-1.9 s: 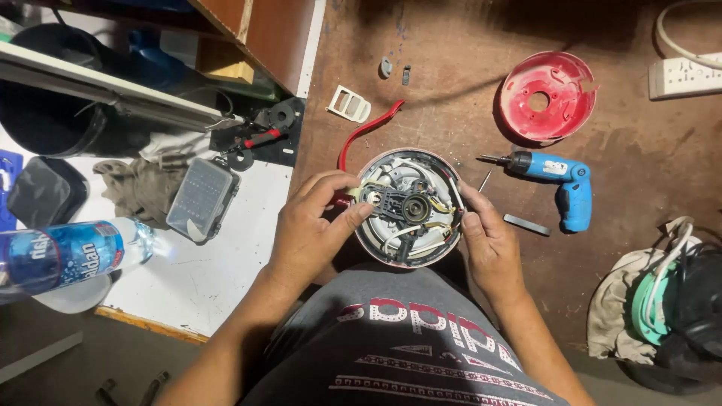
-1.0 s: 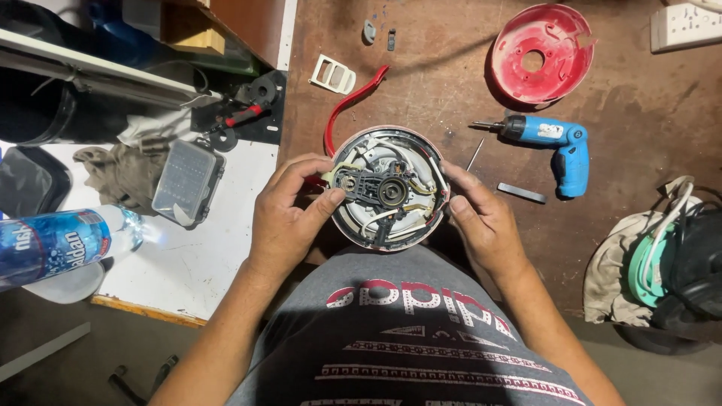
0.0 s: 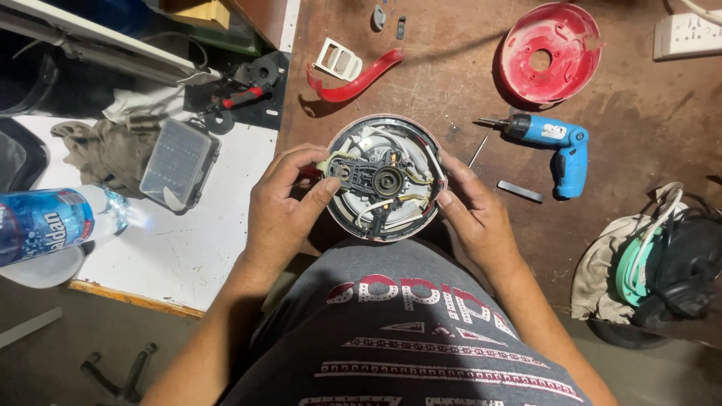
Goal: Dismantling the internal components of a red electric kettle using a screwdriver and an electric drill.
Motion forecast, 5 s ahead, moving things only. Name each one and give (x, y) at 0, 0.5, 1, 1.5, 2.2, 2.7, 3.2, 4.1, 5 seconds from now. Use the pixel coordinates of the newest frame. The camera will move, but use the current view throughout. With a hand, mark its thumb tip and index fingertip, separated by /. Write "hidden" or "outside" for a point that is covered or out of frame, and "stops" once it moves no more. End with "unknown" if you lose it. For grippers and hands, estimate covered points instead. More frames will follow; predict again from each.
red electric kettle body: (382, 177) (361, 167) (392, 171) (405, 180) (420, 192) (421, 187) (419, 187) (422, 188) (426, 205)
left hand: (337, 177)/(324, 153) (311, 166)/(305, 144) (345, 178)/(330, 157) (363, 195)/(344, 169) (383, 218)/(361, 189) (383, 207)/(362, 181) (382, 207)/(361, 181) (382, 211)/(363, 184) (403, 235)/(384, 206)
right hand: (437, 193)/(437, 154) (423, 186)/(431, 138) (460, 174)/(457, 135) (471, 182)/(466, 142) (481, 188)/(479, 147) (486, 184)/(484, 145) (492, 183)/(481, 145) (491, 188)/(483, 150) (492, 213)/(503, 210)

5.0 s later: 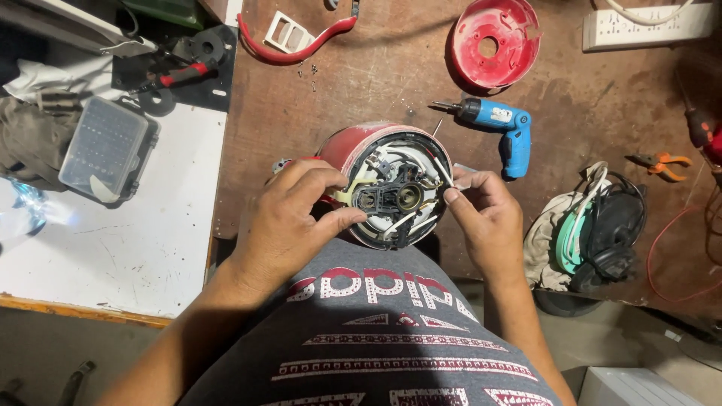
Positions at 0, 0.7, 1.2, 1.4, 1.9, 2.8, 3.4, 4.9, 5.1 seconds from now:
red electric kettle body: (386, 184) (389, 184) (389, 185) (385, 187) (389, 188) (387, 189) (389, 194) (407, 199) (405, 199)
blue cordless electric screwdriver: (503, 122) (503, 122) (503, 122) (503, 122) (503, 122) (503, 122) (501, 122) (536, 246) (534, 249)
left hand: (363, 214)/(343, 184) (361, 213)/(344, 185) (363, 218)/(346, 188) (360, 218)/(352, 191) (355, 214)/(355, 200) (374, 205)/(377, 157) (364, 199)/(386, 154) (402, 211)/(417, 175) (404, 209)/(417, 175)
right hand: (449, 191)/(458, 188) (444, 193)/(456, 182) (417, 217)/(433, 188) (411, 219)/(432, 189) (420, 224)/(442, 194) (411, 225)/(432, 192) (491, 157)/(530, 131) (559, 308)/(563, 247) (554, 315)/(560, 236)

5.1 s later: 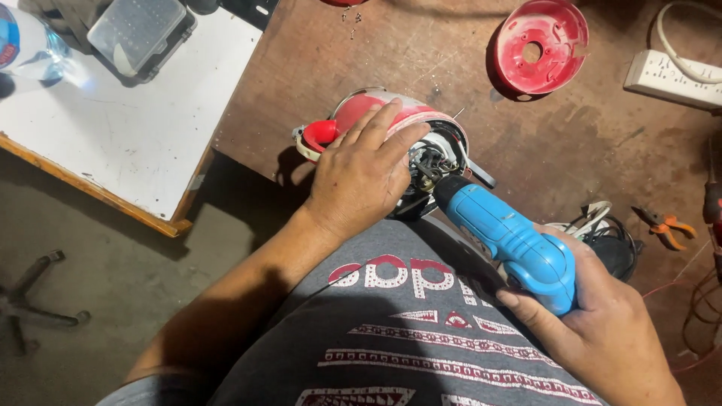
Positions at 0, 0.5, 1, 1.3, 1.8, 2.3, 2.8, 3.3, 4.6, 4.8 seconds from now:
blue cordless electric screwdriver: (510, 237) (510, 224) (512, 219) (512, 219) (516, 216) (519, 218) (518, 217) (518, 217) (549, 171) (543, 173)
left hand: (398, 159)/(422, 127) (398, 148)/(417, 115) (393, 150)/(412, 113) (393, 154)/(412, 116) (399, 154)/(408, 138) (394, 144)/(417, 148) (404, 149)/(417, 147) (406, 151)/(416, 145) (406, 100)/(420, 103) (395, 78)/(410, 81)
right hand: (508, 302)/(539, 231) (507, 288)/(538, 215) (507, 286)/(542, 218) (508, 285)/(537, 218) (512, 281)/(544, 214) (512, 280)/(542, 217) (511, 279)/(537, 218) (511, 278)/(538, 221) (558, 184)/(547, 182) (543, 191)/(553, 195)

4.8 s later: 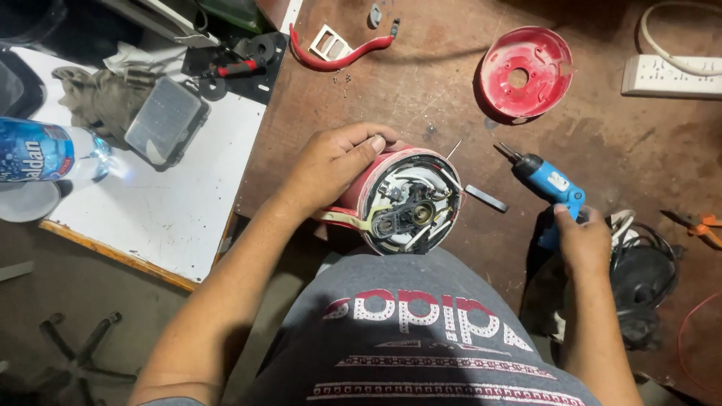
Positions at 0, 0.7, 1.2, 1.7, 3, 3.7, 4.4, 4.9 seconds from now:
red electric kettle body: (398, 196) (408, 189) (405, 190) (394, 209) (391, 209) (390, 209) (376, 210) (376, 208)
small thermostat with white-sleeved wires: (396, 191) (396, 191) (396, 191) (396, 191) (350, 201) (378, 216) (350, 243) (336, 220)
left hand: (381, 143)/(397, 140) (334, 100)/(328, 98) (415, 249)/(406, 160) (377, 222)/(366, 191) (350, 196)/(346, 182) (387, 227)/(392, 196) (348, 243)/(353, 228) (327, 229)/(327, 198)
right hand: (559, 208)/(572, 209) (454, 201)/(462, 151) (437, 204)/(454, 155) (429, 230)/(446, 179) (429, 227)/(432, 180) (425, 234)/(425, 183) (417, 235)/(412, 185) (416, 232)/(412, 186)

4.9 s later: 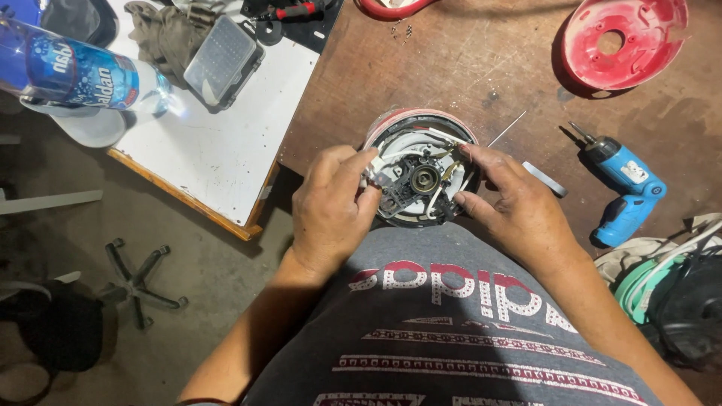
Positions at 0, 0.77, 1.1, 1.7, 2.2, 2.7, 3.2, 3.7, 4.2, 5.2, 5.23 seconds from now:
red electric kettle body: (420, 168) (385, 165) (404, 145) (414, 109) (437, 92) (452, 82) (454, 81) (445, 80) (447, 82) (441, 77) (441, 77)
small thermostat with white-sleeved wires: (377, 174) (349, 147) (375, 109) (393, 49) (423, 6) outside outside outside outside outside outside
left hand: (366, 184)/(370, 150) (336, 149)/(353, 131) (357, 118)/(374, 100) (383, 65)/(393, 55) (406, 39)/(411, 30) (431, 35)/(423, 37) (432, 31)/(433, 33) (430, 32)/(439, 28) (434, 22)/(437, 28) (435, 22)/(450, 28) (437, 16)/(452, 20)
right hand: (459, 199)/(463, 149) (417, 146)/(420, 122) (439, 135)/(460, 130) (464, 77)/(472, 79) (473, 50)/(483, 43) (478, 34)/(478, 34) (484, 22)/(482, 26) (479, 25)/(474, 29) (482, 21)/(476, 27) (489, 21)/(478, 23) (490, 20)/(480, 22)

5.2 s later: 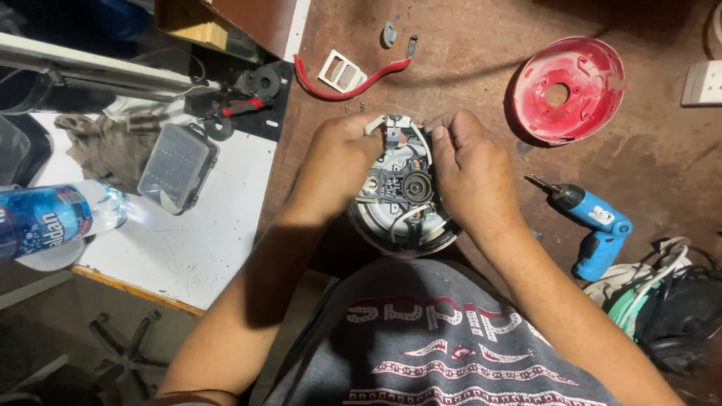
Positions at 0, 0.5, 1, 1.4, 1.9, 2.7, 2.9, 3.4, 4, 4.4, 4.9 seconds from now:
red electric kettle body: (403, 192) (408, 197) (400, 214) (394, 244) (407, 269) (426, 275) (430, 277) (435, 273) (440, 283) stops
small thermostat with white-sleeved wires: (394, 127) (401, 144) (484, 180) (392, 173) (413, 208) (457, 207) (453, 222) (452, 229) (454, 224) (455, 242) (454, 238)
left hand: (387, 140)/(403, 137) (392, 134)/(410, 108) (375, 180)/(381, 140) (370, 213)/(383, 180) (390, 251)/(390, 208) (428, 258)/(427, 216) (456, 255)/(446, 218) (446, 238)/(451, 227) (453, 243)/(439, 220) (449, 244)/(451, 228) (458, 252)/(458, 228)
right hand: (440, 133)/(430, 131) (449, 131)/(438, 129) (498, 167)/(495, 159) (492, 245)/(489, 223) (431, 230)/(448, 219) (465, 228)/(465, 211) (461, 231)/(464, 218) (455, 247)/(469, 222) (470, 236)/(467, 223) (455, 254)/(459, 233) (464, 239)/(459, 226)

